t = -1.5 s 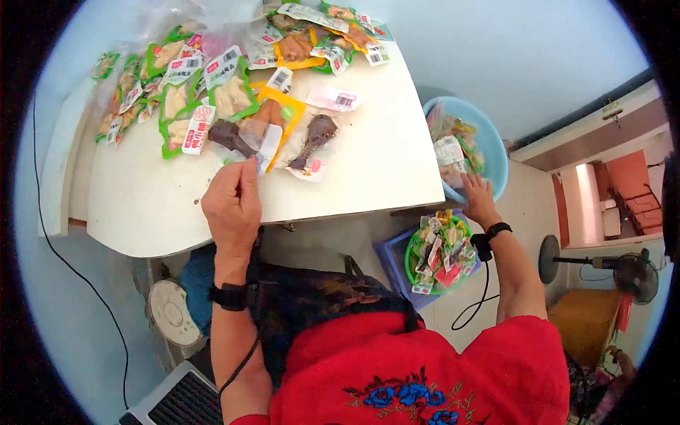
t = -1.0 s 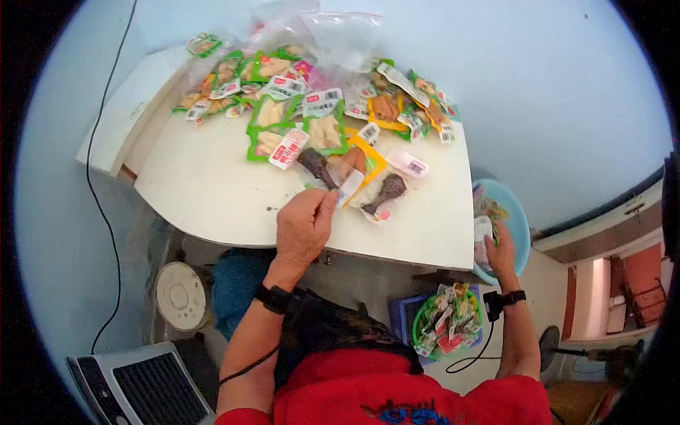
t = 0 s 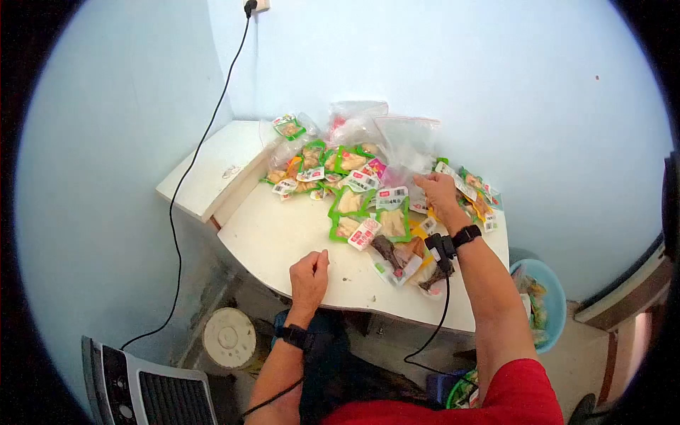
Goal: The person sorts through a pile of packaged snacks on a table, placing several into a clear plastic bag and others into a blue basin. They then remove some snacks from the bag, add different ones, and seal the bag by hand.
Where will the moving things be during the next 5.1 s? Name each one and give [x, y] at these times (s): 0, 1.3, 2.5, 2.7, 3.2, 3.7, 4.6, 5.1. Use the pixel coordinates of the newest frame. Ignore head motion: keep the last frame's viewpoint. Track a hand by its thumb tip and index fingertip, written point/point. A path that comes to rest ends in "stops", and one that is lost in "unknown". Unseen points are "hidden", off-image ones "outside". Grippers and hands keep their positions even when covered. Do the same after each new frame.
clear zip bag with red seal line: [406, 145] [321, 250] [332, 272] [334, 269] [321, 257] [281, 222] [316, 249] [315, 249]
left hand: [324, 252]/[321, 265] [268, 261]/[281, 251] [336, 302]/[339, 309] [289, 275]/[285, 284] [271, 250]/[266, 258] [300, 254]/[304, 249] [341, 279]/[340, 271] [331, 278]/[333, 269]
right hand: [417, 177]/[423, 178] [373, 235]/[370, 236] [380, 224]/[376, 224] [378, 226]/[375, 230] [380, 222]/[375, 227] [374, 226]/[365, 238] [351, 262]/[354, 258] [352, 275]/[350, 270]

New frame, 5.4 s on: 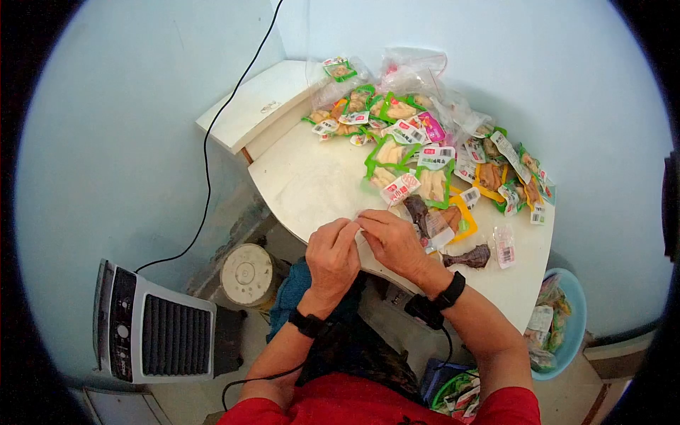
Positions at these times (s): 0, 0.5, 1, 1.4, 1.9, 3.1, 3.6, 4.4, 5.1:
clear zip bag with red seal line: [335, 193] [332, 186] [326, 175] [311, 187] [306, 179] [303, 179] [304, 176] [313, 182] [314, 180]
dark drumstick packet with red and white label: [416, 209] [416, 209] [416, 209] [402, 207] [409, 196] [309, 181] [309, 179] [308, 186] [308, 186]
left hand: [347, 235]/[355, 225] [340, 238]/[348, 209] [339, 212]/[342, 180] [335, 217]/[336, 180] [335, 215]/[332, 178] [341, 214]/[335, 181] [343, 217]/[341, 187] [336, 221]/[337, 185] [335, 222]/[336, 184]
right hand: [368, 235]/[360, 224] [373, 232]/[354, 208] [384, 213]/[381, 198] [422, 230]/[446, 217] [435, 222]/[451, 213] [342, 196]/[345, 180] [348, 190]/[344, 185] [371, 211]/[374, 202] [484, 204]/[486, 206]

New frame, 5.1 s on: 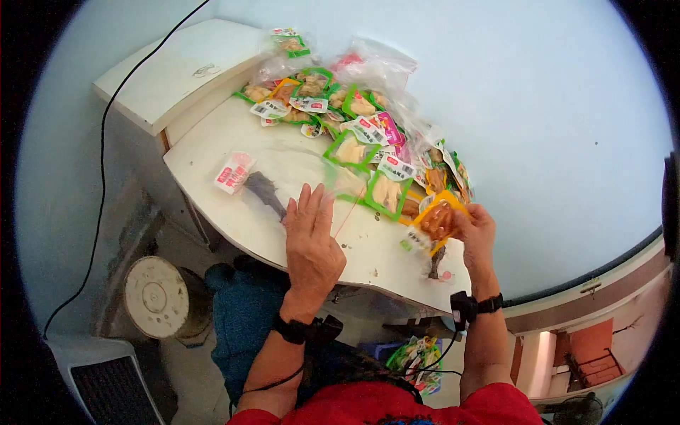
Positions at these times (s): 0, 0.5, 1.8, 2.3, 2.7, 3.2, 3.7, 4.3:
clear zip bag with red seal line: [289, 184] [283, 183] [275, 179] [279, 178] [277, 176] [282, 184] [286, 182] [278, 176]
orange-edged meat snack packet: [437, 222] [354, 227] [360, 222] [304, 175] [292, 162] [283, 166] stops
left hand: [320, 237]/[327, 192] [319, 237]/[326, 192] [336, 232]/[334, 189] [335, 234]/[343, 195] [337, 237]/[344, 195] [333, 230]/[342, 194] [324, 237]/[336, 194] [323, 234]/[333, 192]
right hand: [455, 211]/[456, 213] [372, 205]/[372, 180] [362, 233]/[358, 208] [341, 209]/[334, 187] [335, 193]/[319, 186] [329, 200]/[315, 197] [395, 200]/[395, 188] [363, 118]/[364, 109]

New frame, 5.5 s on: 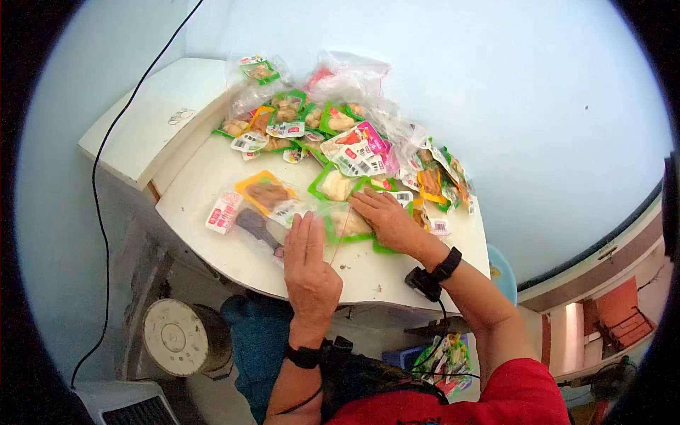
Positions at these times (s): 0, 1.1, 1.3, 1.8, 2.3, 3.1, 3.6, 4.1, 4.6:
clear zip bag with red seal line: [274, 216] [280, 215] [281, 215] [284, 212] [284, 213] [278, 219] [274, 221] [267, 221] [261, 221]
dark green-edged snack packet: hidden hidden hidden [453, 196] [456, 193] [462, 189] [399, 230] [363, 230] [341, 228]
light green chicken feet packet: [352, 223] [350, 240] stops
white printed snack packet: [408, 161] [409, 164] [410, 163] [398, 166] [398, 180] stops
left hand: [312, 263]/[317, 216] [312, 261]/[315, 216] [312, 261]/[314, 217] [312, 261]/[315, 218] [311, 261]/[314, 218] [311, 263]/[315, 216] [313, 265]/[316, 216] [321, 255]/[319, 216] [325, 255]/[319, 216]
right hand: [370, 221]/[351, 199] [412, 186]/[414, 185] [411, 183]/[415, 185] [397, 194]/[399, 194] [435, 193]/[439, 189] [482, 183]/[483, 187] [435, 225]/[423, 226] [398, 230]/[386, 225] [380, 233]/[366, 231]

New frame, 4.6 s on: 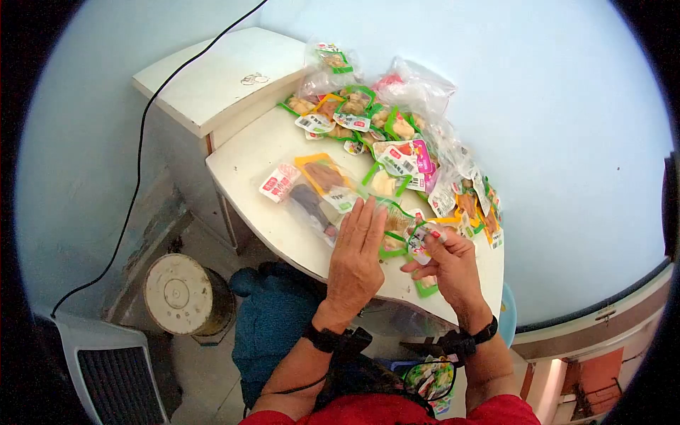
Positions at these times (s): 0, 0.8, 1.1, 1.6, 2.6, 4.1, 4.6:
dark green-edged snack packet: [398, 223] [395, 234] [399, 233] [337, 192] [323, 170] [323, 164] [323, 164]
light green chicken feet packet: [425, 280] [425, 280] [425, 280] [425, 280] [425, 280] [415, 242] [364, 212]
left hand: [374, 245]/[380, 208] [372, 246]/[381, 211] [374, 246]/[383, 212] [376, 249]/[387, 216] [373, 248]/[387, 216] [373, 251]/[386, 215] [393, 262]/[388, 215]
right hand: [428, 237]/[414, 232] [411, 250]/[406, 225] [408, 249]/[404, 223] [361, 234]/[353, 209] [360, 237]/[348, 206] [443, 251]/[437, 237] [403, 233]/[397, 219]

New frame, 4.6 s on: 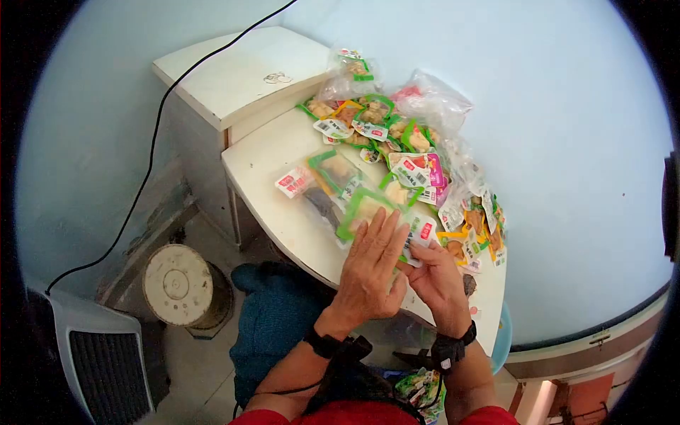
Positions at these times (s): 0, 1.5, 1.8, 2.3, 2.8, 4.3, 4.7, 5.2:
clear zip bag with red seal line: [342, 198] [363, 205] [374, 209] [382, 215] [426, 223] [465, 255] [480, 264] [480, 270]
dark drumstick packet with red and white label: [318, 199] [318, 199] [318, 199] [318, 199] hidden [381, 275] [392, 283] [392, 288]
orange-edged meat snack packet: [316, 173] hidden hidden hidden hidden [439, 281] [453, 288] [451, 288]
dark green-edged snack packet: [337, 170] [337, 170] [337, 170] [337, 170] hidden [390, 249] [395, 253] [398, 259]
light green chicken feet packet: [377, 220] [325, 191] [325, 191] [325, 191] hidden hidden hidden hidden
left hand: [403, 271]/[403, 225] [403, 273]/[416, 250] [375, 288]/[386, 269] [361, 284]/[365, 274] [408, 243]/[415, 232] [468, 238]/[466, 217] [505, 234]/[500, 229] [509, 243]/[507, 240]
right hand: [414, 244]/[409, 229] [436, 228]/[435, 217] [415, 232]/[411, 209] [422, 223]/[420, 220] [476, 217]/[472, 215] [528, 214]/[528, 194] [532, 221]/[533, 198] [520, 246]/[507, 240]

